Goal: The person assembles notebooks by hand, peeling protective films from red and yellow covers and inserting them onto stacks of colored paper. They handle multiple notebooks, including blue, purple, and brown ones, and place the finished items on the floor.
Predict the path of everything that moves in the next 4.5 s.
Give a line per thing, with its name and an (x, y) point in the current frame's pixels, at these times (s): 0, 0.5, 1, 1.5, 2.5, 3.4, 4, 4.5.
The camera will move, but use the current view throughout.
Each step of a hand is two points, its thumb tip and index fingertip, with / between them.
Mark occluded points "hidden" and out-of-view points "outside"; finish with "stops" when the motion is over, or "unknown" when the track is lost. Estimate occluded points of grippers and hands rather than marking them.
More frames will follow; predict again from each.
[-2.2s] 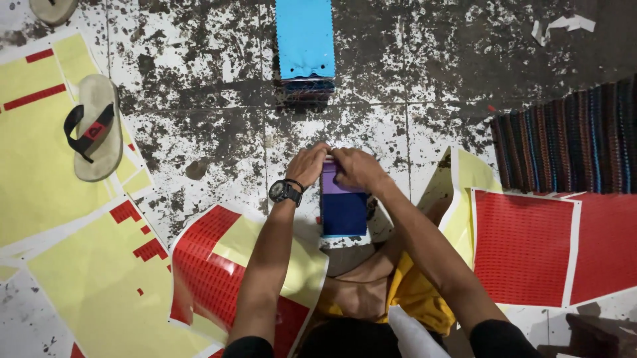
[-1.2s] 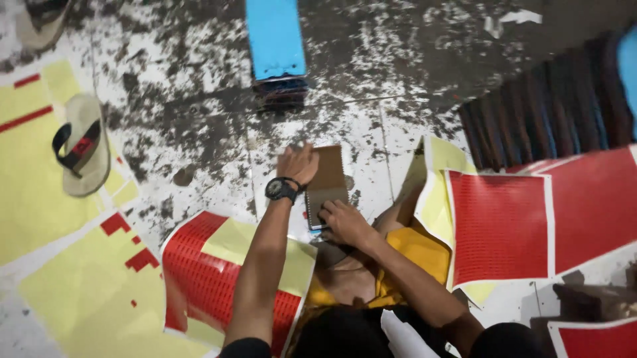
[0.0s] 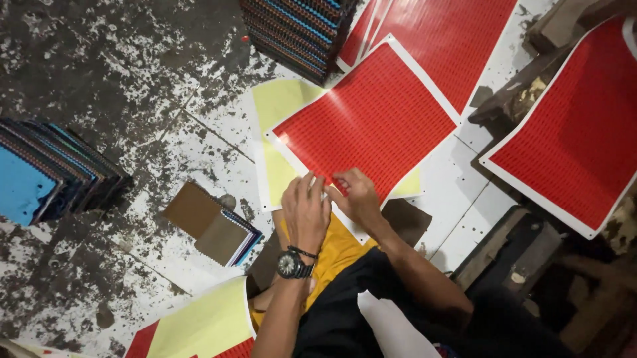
left hand: (326, 195)/(322, 178) (320, 193)/(314, 175) (313, 183)/(311, 176) (319, 185)/(304, 165) (314, 186)/(293, 160) (308, 180)/(292, 161) (301, 169)/(285, 149) (290, 165)/(270, 146)
right hand: (328, 190)/(333, 177) (327, 192)/(328, 186) (320, 187)/(329, 178) (327, 186)/(327, 172) (323, 186)/(325, 177) (317, 178)/(322, 169) (308, 182)/(315, 177) (303, 188)/(307, 187)

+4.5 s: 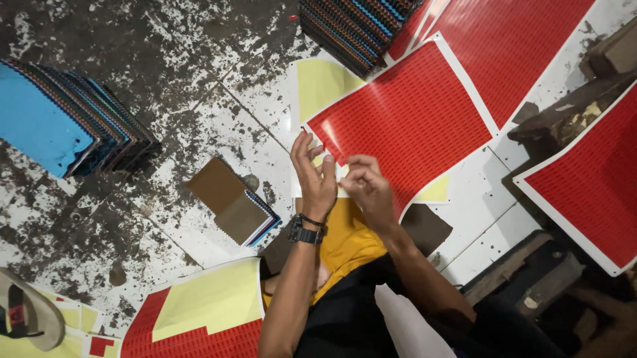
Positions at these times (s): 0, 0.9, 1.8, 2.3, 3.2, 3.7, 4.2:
small red sticker: hidden hidden hidden (331, 159) (321, 160) (192, 231) (187, 231)
small red sticker: hidden (325, 146) (326, 146) (325, 147) (309, 150) (173, 218) hidden
small red sticker: (303, 129) (303, 127) (303, 127) (301, 128) (284, 137) hidden hidden
small red sticker: hidden (315, 183) (324, 181) (316, 182) (309, 187) (182, 260) (186, 249)
small red sticker: hidden hidden hidden (318, 191) (313, 194) (186, 269) (189, 257)
small red sticker: hidden hidden hidden (340, 158) (316, 201) (190, 279) (193, 263)
left hand: (328, 156)/(311, 134) (312, 152)/(307, 131) (312, 151)/(308, 131) (304, 153)/(304, 133) (290, 160)/(286, 138) (155, 233)/(197, 224) (163, 227)/(194, 225)
right hand: (339, 182)/(343, 181) (341, 170)/(348, 169) (323, 191)/(344, 177) (339, 166)/(346, 163) (312, 202)/(338, 188) (202, 228)/(198, 223) (191, 230)/(195, 227)

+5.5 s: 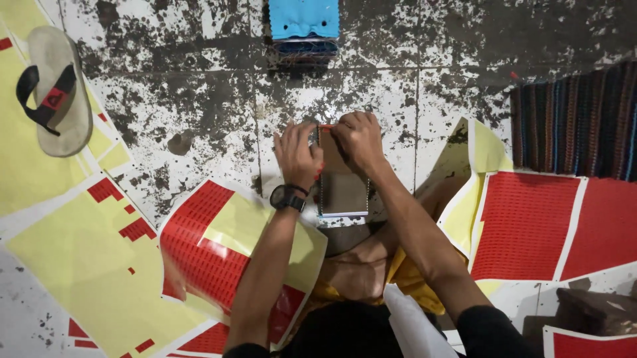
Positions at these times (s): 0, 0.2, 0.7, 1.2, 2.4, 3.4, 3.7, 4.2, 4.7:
small red sticker: (319, 165) (318, 162) hidden hidden (309, 149) hidden hidden (309, 147) hidden
small red sticker: (320, 172) (314, 168) (316, 166) hidden (304, 156) (310, 160) (312, 161) (305, 153) hidden
small red sticker: (317, 178) (310, 173) (313, 171) hidden (300, 163) (307, 166) (308, 167) (302, 159) hidden
left hand: (314, 144)/(315, 127) (312, 143)/(317, 121) (312, 141)/(319, 118) (314, 137)/(321, 131) (314, 137)/(318, 119) (317, 141)/(326, 132) (307, 140)/(314, 125) (315, 132)/(321, 112) (307, 140)/(313, 133)
right hand: (331, 130)/(336, 133) (337, 148)/(338, 146) (332, 138)/(330, 135) (330, 133)/(329, 133) (334, 140)/(332, 136) (341, 134)/(341, 119) (339, 130)/(342, 133) (332, 144)/(332, 141) (331, 131)/(329, 132)

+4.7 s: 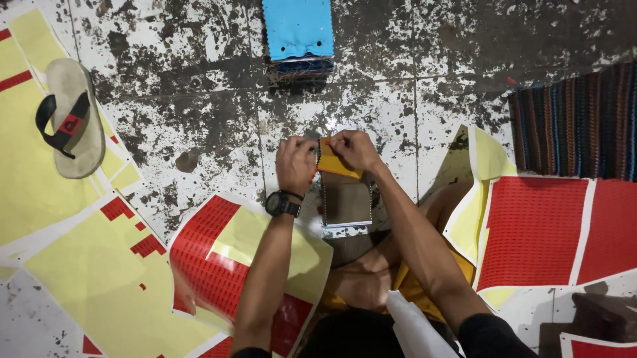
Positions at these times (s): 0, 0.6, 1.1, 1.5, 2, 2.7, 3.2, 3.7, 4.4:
small red sticker: hidden hidden (304, 156) (327, 158) (328, 140) (327, 137) hidden hidden hidden
small red sticker: hidden hidden (302, 164) (324, 165) (312, 172) (317, 171) (323, 162) (329, 164) (327, 139)
small red sticker: hidden hidden (299, 171) (322, 171) (310, 178) (314, 176) (321, 168) hidden hidden
left hand: (309, 154)/(315, 147) (316, 152)/(325, 145) (308, 141)/(311, 130) (328, 135)/(329, 132) (310, 146)/(314, 142) (315, 148)/(322, 141) (319, 132)/(323, 128) (322, 130)/(322, 126) (317, 148)/(321, 143)
right hand: (333, 145)/(331, 145) (335, 144)/(335, 139) (339, 159)/(337, 154) (337, 161)/(333, 163) (334, 150)/(330, 150) (336, 137)/(336, 139) (332, 163)/(330, 161) (334, 170)/(331, 167) (334, 144)/(332, 145)

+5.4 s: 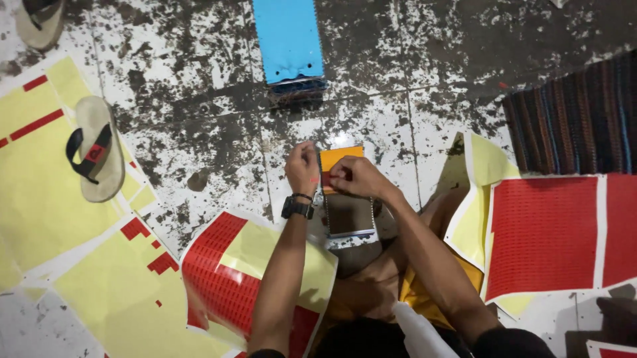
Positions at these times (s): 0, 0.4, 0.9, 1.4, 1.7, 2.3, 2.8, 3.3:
small red sticker: (315, 181) (326, 178) (327, 154) (327, 153) hidden hidden hidden hidden
left hand: (308, 148)/(311, 142) (314, 143)/(315, 140) (310, 165)/(317, 162) (318, 164)/(326, 155) (315, 164)/(320, 150) (326, 158)/(331, 155) (321, 154)/(327, 153) (322, 152)/(322, 154)
right hand: (334, 183)/(334, 177) (330, 177)/(329, 177) (333, 158)/(330, 159) (335, 154)/(333, 146) (337, 153)/(335, 151) (350, 195)/(333, 163) (351, 179)/(338, 150) (343, 221)/(339, 217)

